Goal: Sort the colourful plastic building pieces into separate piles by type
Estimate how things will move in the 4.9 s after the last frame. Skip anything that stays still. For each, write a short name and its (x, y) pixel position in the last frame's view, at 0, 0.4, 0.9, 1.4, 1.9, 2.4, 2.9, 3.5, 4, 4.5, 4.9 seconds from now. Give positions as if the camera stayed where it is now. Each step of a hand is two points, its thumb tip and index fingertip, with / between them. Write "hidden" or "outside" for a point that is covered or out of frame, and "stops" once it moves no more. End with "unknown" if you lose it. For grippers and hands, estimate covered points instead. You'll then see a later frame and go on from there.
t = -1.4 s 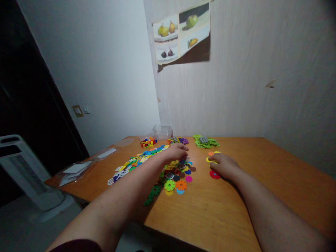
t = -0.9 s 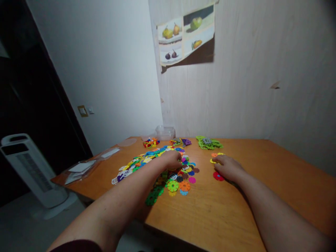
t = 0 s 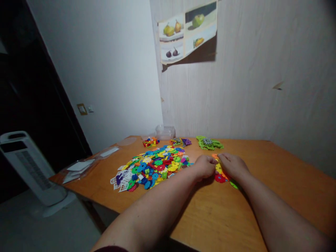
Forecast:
yellow snowflake disc: hidden hidden hidden hidden (209, 164) hidden hidden hidden (220, 168) hidden hidden
red snowflake disc: hidden hidden hidden hidden hidden hidden hidden (170, 160) (211, 169) hidden hidden
right hand: (220, 155)/(218, 162) (212, 163)/(212, 163) (216, 163)/(212, 161) (216, 162)/(213, 160) (225, 153)/(223, 160) (214, 163)/(214, 159) (218, 162)/(214, 161) (218, 160)/(215, 160) (227, 152)/(226, 160) (211, 164)/(213, 160) (214, 163)/(214, 160)

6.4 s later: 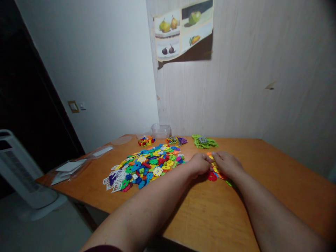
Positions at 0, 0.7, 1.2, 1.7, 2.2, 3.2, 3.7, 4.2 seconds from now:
yellow snowflake disc: hidden hidden hidden (204, 165) (210, 166) hidden hidden hidden
left hand: (211, 169)/(213, 166) (169, 168)/(169, 168) (168, 165)/(168, 166) (198, 165)/(201, 165) (208, 166)/(209, 163) (169, 164)/(169, 165) (156, 147)/(157, 146) (110, 154)/(116, 160)
right hand: (214, 154)/(213, 158) (212, 161)/(211, 157) (211, 160)/(210, 158) (221, 150)/(220, 157) (212, 158)/(211, 160) stops

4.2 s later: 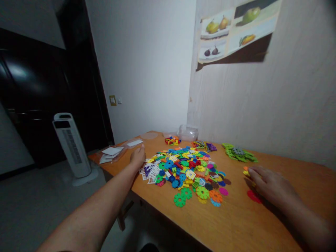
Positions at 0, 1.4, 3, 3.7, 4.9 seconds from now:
left hand: (143, 146)/(146, 152) (154, 140)/(158, 148) stops
right hand: (250, 174)/(247, 172) (218, 165)/(221, 165) (178, 142)/(182, 142) (193, 159)/(193, 157) (203, 171)/(208, 170)

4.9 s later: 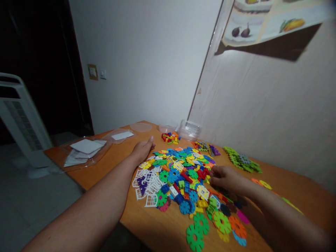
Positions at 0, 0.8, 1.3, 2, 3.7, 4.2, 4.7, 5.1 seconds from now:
small yellow building brick: (208, 178) (181, 145) (176, 142) (176, 142) (176, 142) hidden hidden hidden
left hand: (153, 137)/(155, 147) (154, 139)/(156, 149) (154, 139)/(156, 149) (160, 141)/(162, 150) (162, 144)/(164, 153) unknown
right hand: (211, 182)/(216, 180) (184, 148)/(187, 148) (185, 144)/(186, 146) (211, 177)/(211, 174) (183, 143)/(184, 142) (207, 173)/(206, 170) unknown

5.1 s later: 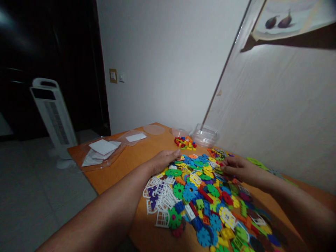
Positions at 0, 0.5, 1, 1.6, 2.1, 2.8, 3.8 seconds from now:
small red building brick: (223, 165) (206, 154) (195, 147) hidden hidden hidden hidden

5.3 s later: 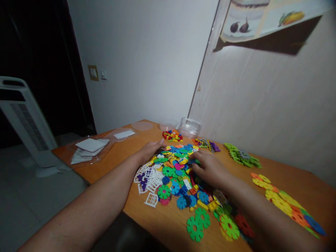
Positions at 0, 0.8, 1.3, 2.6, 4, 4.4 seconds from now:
large green snowflake disc: (195, 229) (195, 229) (195, 229) (205, 209) (201, 208) (201, 208)
left hand: (165, 140)/(168, 148) (167, 141)/(171, 149) (165, 139)/(170, 148) (165, 140)/(168, 148) (161, 138)/(162, 145) (162, 138)/(162, 146)
right hand: (196, 165)/(191, 161) (198, 157)/(195, 155) (209, 161)/(210, 163) (193, 182)/(191, 174) (231, 190)/(228, 187) (223, 193)/(222, 187)

